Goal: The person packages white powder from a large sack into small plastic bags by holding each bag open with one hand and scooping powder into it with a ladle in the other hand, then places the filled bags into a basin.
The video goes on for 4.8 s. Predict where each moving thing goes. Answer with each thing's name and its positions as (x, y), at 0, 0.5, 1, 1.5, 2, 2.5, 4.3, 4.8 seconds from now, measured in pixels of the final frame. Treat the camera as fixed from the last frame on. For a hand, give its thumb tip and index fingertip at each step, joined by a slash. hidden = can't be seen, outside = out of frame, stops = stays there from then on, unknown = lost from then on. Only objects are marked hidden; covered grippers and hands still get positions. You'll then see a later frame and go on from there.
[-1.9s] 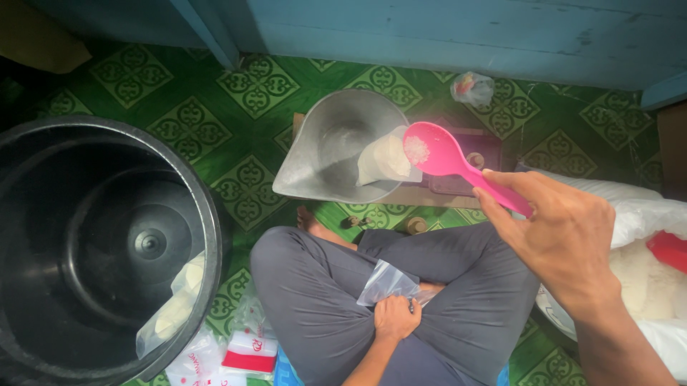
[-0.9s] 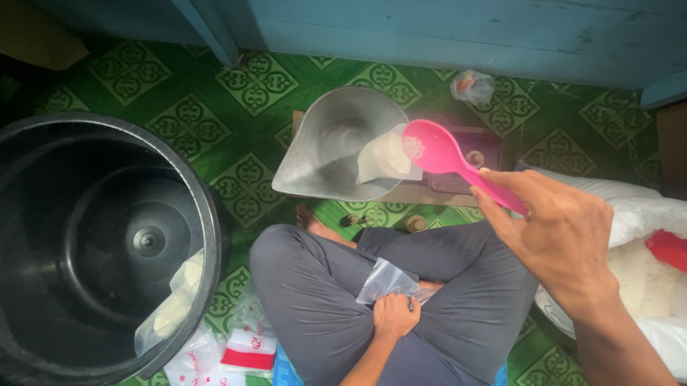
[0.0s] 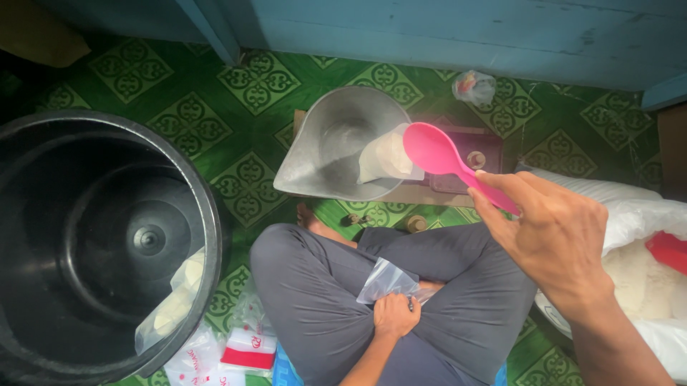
pink plastic ladle: (455, 163) (528, 166) (682, 266) outside (669, 337) (675, 329) hidden (517, 172)
left hand: (413, 298)/(402, 310) (414, 298)/(403, 308) (419, 300)/(410, 311) (425, 303)/(412, 315) (427, 304)/(415, 316) (425, 305)/(413, 316) (425, 330)/(424, 321) (393, 302)/(399, 299)
right hand: (478, 184)/(483, 177) (561, 194)/(580, 181) outside outside outside/(682, 361) outside unknown

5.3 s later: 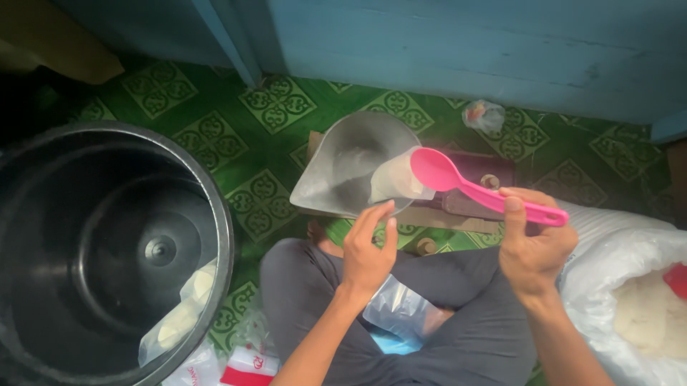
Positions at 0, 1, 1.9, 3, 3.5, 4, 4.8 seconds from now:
pink plastic ladle: (465, 186) (461, 187) (470, 184) (565, 211) outside outside outside
small plastic bag of white powder: (396, 178) (395, 176) (402, 175) (412, 175) stops
left hand: (390, 221)/(393, 205) (397, 187)/(395, 172) (396, 186)/(405, 167) (401, 235)/(402, 221) (472, 313)/(476, 301) (499, 307)/(503, 297) (434, 260)/(439, 250)
right hand: (514, 195)/(506, 194) (527, 197)/(514, 194) (543, 194)/(526, 192) (671, 240)/(638, 232) outside outside outside

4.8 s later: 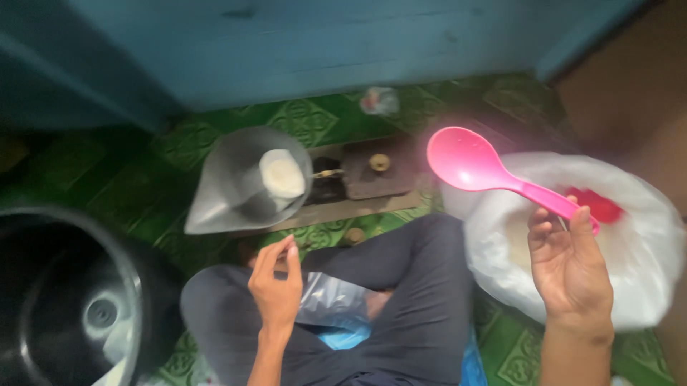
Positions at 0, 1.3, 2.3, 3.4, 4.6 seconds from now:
pink plastic ladle: (502, 180) (264, 187) (298, 169) (317, 165) (350, 161)
left hand: (290, 249)/(293, 239) (267, 196)/(252, 176) (256, 189)/(256, 173) (247, 186)/(251, 173) (210, 291)/(198, 282)
right hand: (585, 209)/(573, 201) (276, 188)/(280, 186) (337, 158)/(335, 153) (362, 153)/(359, 147) (403, 154)/(400, 151)

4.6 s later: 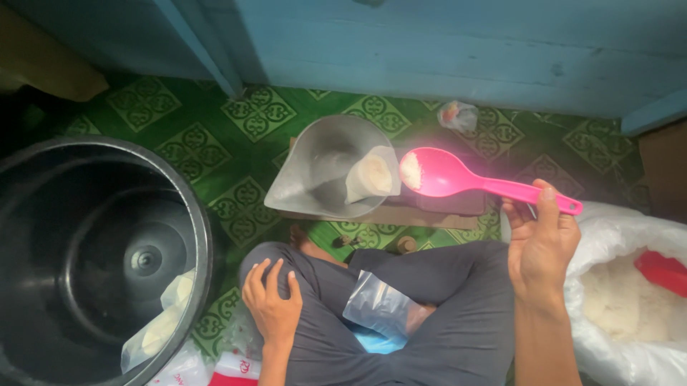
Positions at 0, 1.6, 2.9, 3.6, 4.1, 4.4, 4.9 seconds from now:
pink plastic ladle: (476, 182) outside (401, 193) (405, 186) (414, 182) (412, 186) (422, 182)
left hand: (287, 273)/(278, 262) (299, 268)/(293, 266) (352, 255)/(340, 237) (355, 198)/(352, 175) (358, 193)/(355, 173) stops
right hand: (548, 191)/(536, 186) outside (410, 199)/(409, 191) (440, 184)/(437, 179) (463, 184)/(455, 178) (457, 189)/(451, 182) (475, 184)/(470, 178)

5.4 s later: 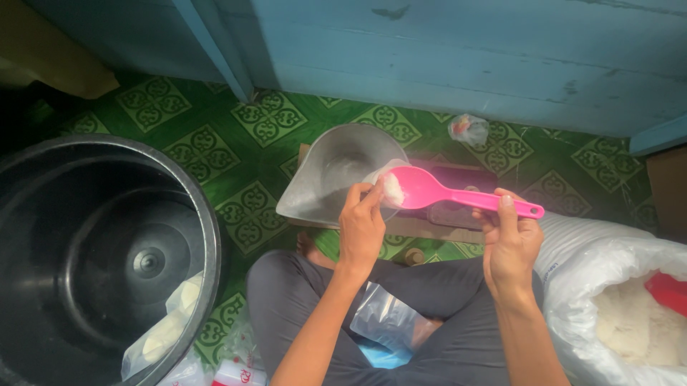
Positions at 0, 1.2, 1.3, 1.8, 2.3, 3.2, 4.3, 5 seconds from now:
pink plastic ladle: (448, 194) (464, 194) (466, 194) (488, 199) (513, 214) (531, 224) (500, 204) (467, 192)
left hand: (375, 199)/(381, 182) (376, 203)/(377, 182) (376, 209)/(376, 190) (374, 256)/(371, 237) (372, 270)/(370, 253) (348, 259)/(348, 237) (343, 256)/(342, 232) (341, 254)/(339, 231)
right hand: (506, 197)/(498, 189) (526, 199)/(517, 191) (532, 200)/(523, 192) (557, 209)/(548, 204) (589, 226)/(573, 221) (608, 242)/(593, 235) (571, 216)/(563, 211) (523, 200)/(517, 196)

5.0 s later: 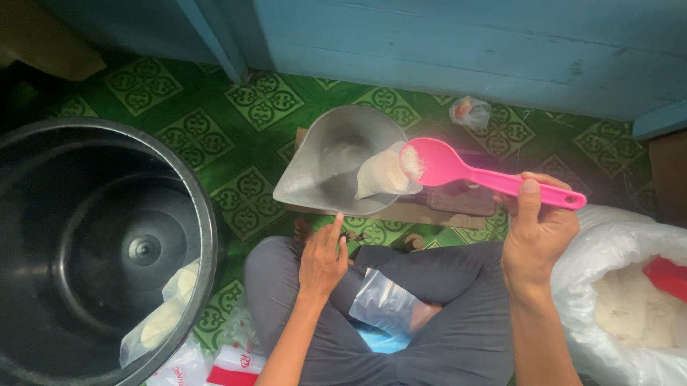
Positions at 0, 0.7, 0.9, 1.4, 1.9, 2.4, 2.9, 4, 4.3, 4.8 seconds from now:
pink plastic ladle: (472, 174) (475, 173) (480, 174) (483, 177) stops
right hand: (531, 181)/(525, 178) (537, 180)/(533, 178) (549, 182)/(544, 178) (552, 185)/(546, 181) (554, 185)/(547, 182) (555, 187)/(547, 183) stops

